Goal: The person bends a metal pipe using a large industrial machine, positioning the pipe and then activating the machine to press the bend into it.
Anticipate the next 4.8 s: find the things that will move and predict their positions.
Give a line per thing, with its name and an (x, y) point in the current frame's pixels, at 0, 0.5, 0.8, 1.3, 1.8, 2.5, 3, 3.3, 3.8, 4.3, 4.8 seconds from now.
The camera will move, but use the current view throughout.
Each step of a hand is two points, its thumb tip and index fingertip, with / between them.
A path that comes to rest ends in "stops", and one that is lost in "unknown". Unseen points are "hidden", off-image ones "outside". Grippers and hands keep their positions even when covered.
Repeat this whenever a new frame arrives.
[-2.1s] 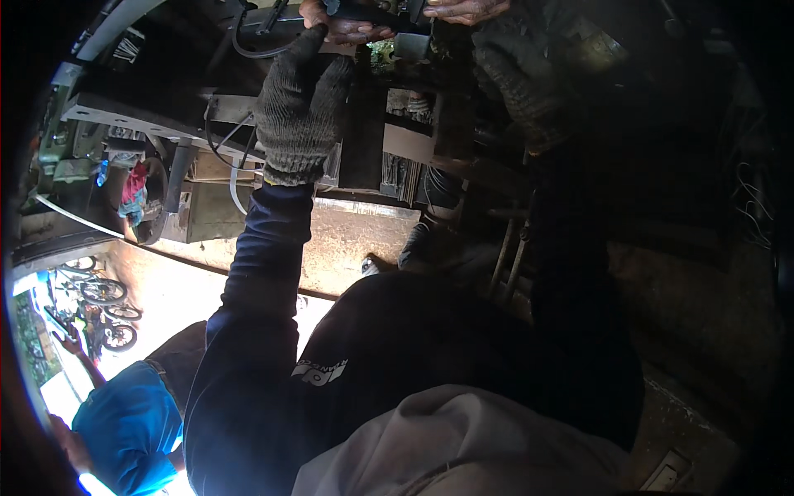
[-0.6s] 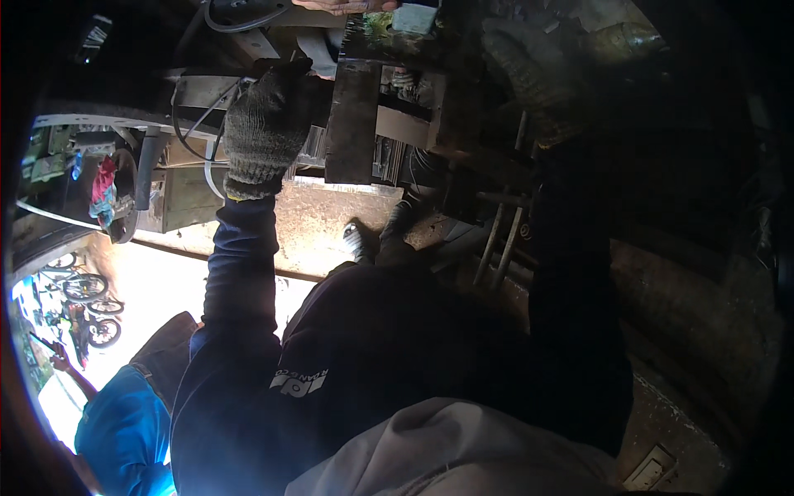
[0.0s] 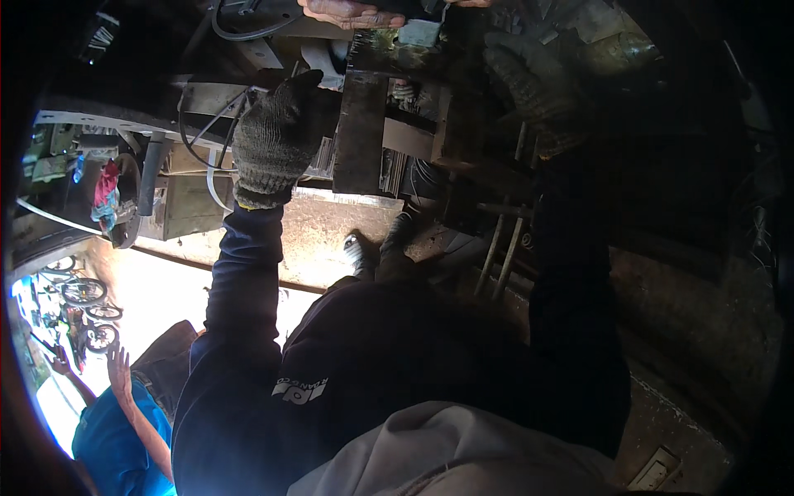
short dark metal pipe: (378, 5) (378, 5) (378, 5) (378, 5) (374, 0) outside (357, 6) (356, 6) (359, 6) stops
left hand: (321, 96)/(317, 69) (320, 97)/(319, 72) (316, 98)/(315, 72) (335, 16)/outside (359, 17)/outside (344, 23)/(326, 24) (334, 24)/(324, 4) (340, 19)/(333, 7) (351, 29)/(331, 13) stops
right hand: (493, 60)/(490, 40) (491, 60)/(488, 41) (488, 61)/(485, 42) (492, 61)/(488, 42) (488, 61)/(486, 41) (488, 62)/(484, 42) (488, 64)/(485, 48) (495, 62)/(491, 45) (514, 57)/(514, 36) (508, 59)/(506, 40) (510, 60)/(508, 40)

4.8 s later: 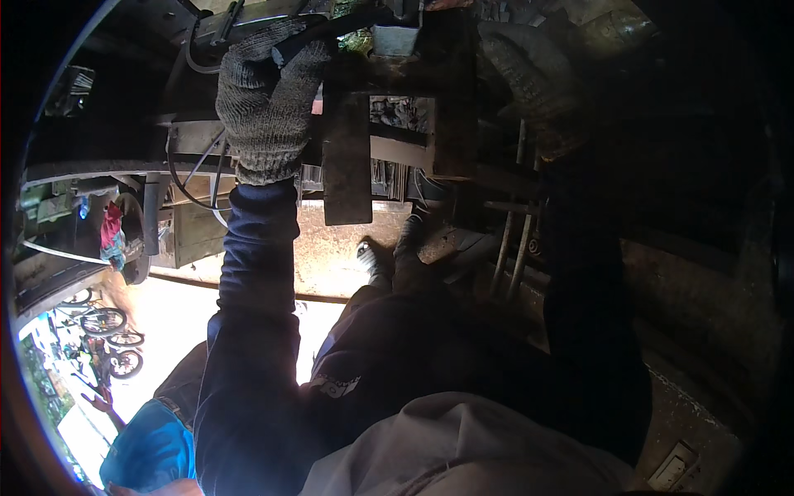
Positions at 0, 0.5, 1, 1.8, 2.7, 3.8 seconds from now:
left hand: (322, 53)/(298, 32) (320, 58)/(305, 28) (319, 79)/(309, 39) (323, 55)/(300, 34) (312, 54)/(301, 35) (315, 55)/(322, 30)

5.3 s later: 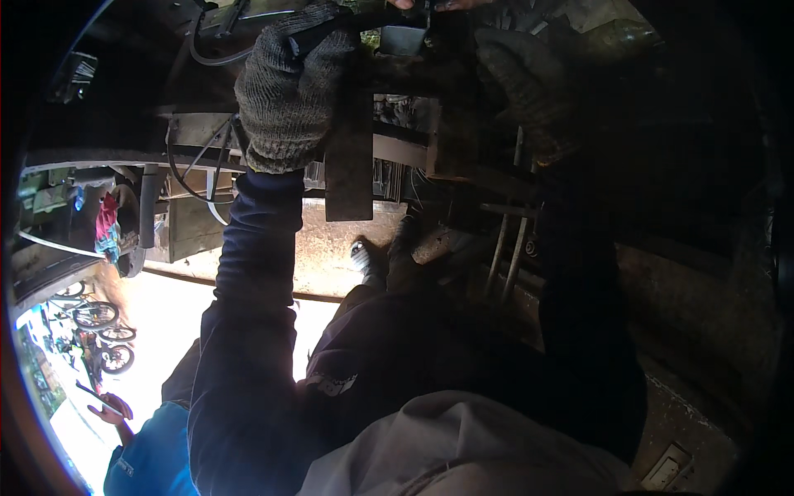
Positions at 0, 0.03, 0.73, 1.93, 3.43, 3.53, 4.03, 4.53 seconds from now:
short dark metal pipe: hidden hidden hidden (534, 52) (465, 44) stops
right hand: (490, 59)/(484, 41) (490, 60)/(484, 41) (486, 63)/(484, 39) (567, 89)/(563, 54) (477, 76)/(482, 39) (478, 72)/(483, 35) (473, 78)/(481, 38) (459, 68)/(475, 37)

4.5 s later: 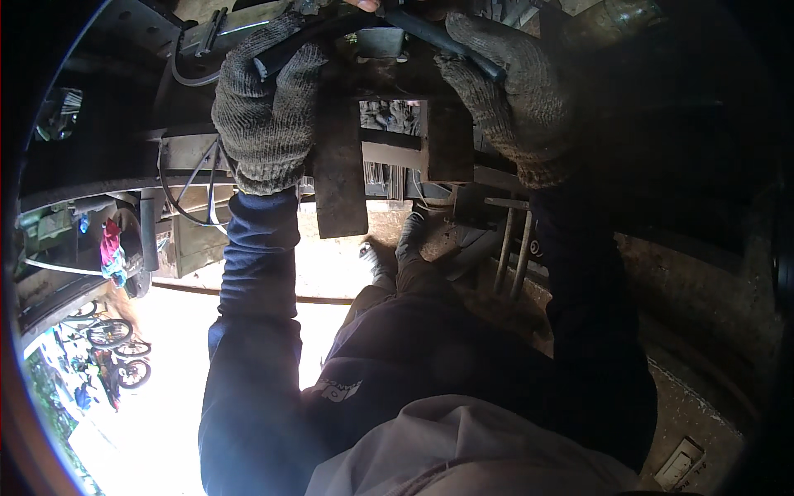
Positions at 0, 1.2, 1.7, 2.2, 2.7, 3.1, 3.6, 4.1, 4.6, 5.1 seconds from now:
right hand: (444, 67)/(458, 31) (444, 68)/(456, 22) (447, 54)/(459, 16) (443, 60)/(454, 22) (445, 58)/(455, 23) (443, 57)/(456, 23) (455, 65)/(454, 24) (438, 61)/(444, 21) (453, 71)/(456, 35) (454, 70)/(455, 31)

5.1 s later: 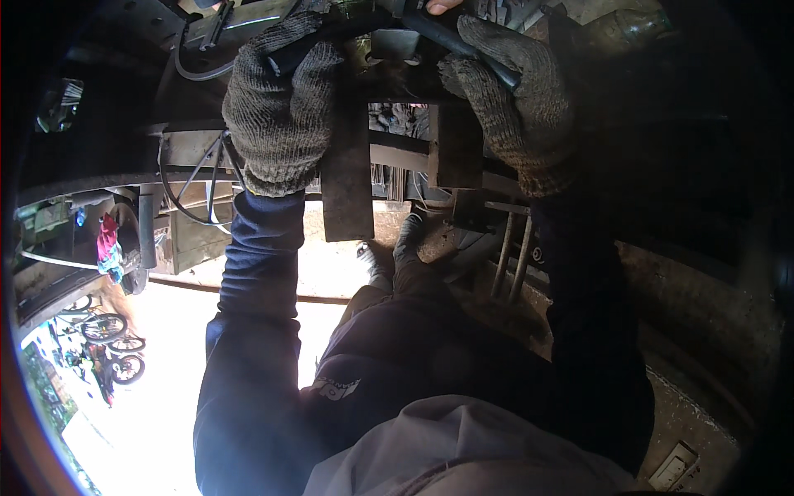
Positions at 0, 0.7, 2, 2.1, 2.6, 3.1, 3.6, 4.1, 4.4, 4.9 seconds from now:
short dark metal pipe: (325, 33) (327, 33) (332, 33) (330, 34) (331, 32) (330, 31) (329, 30) (294, 39) (288, 42) (289, 43)
short dark metal pipe: (464, 45) (464, 43) (464, 40) (462, 41) (463, 41) (463, 40) (464, 41) (502, 55) (507, 58) (512, 60)
left hand: (325, 52)/(309, 25) (317, 58)/(309, 32) (328, 53)/(301, 34) (330, 51)/(304, 30) (317, 53)/(290, 35) (329, 50)/(302, 30) (329, 48)/(307, 24) (311, 50)/(307, 20) (314, 55)/(325, 28) (321, 41)/(311, 15)

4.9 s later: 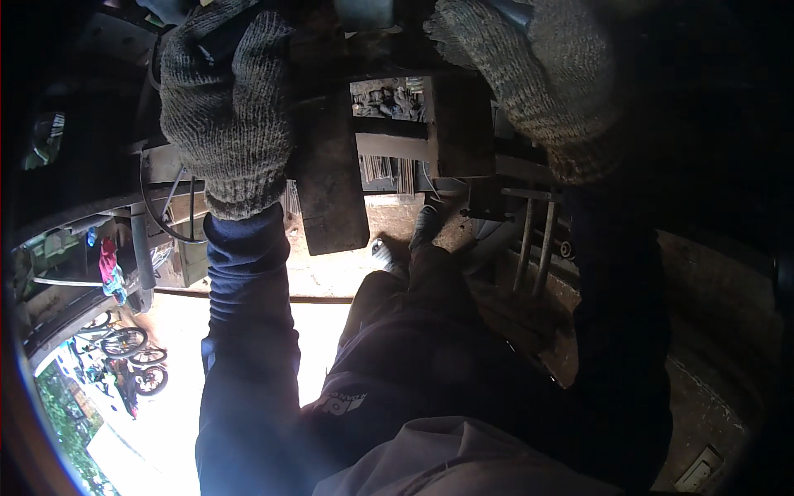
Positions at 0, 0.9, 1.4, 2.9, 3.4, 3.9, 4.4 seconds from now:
short dark metal pipe: (233, 31) (235, 27) (238, 25) (258, 17) (261, 14) (273, 8) (282, 9)
short dark metal pipe: (512, 10) (517, 8) (518, 7) outside outside outside outside
left hand: (270, 21)/outside (274, 21)/outside (277, 18)/outside (278, 25)/(241, 6) (272, 30)/(241, 6) (272, 32)/(248, 5) (279, 41)/(250, 20)
right hand: (460, 25)/outside (464, 22)/outside (468, 27)/outside (473, 17)/outside (469, 10)/outside (454, 4)/outside (451, 6)/outside

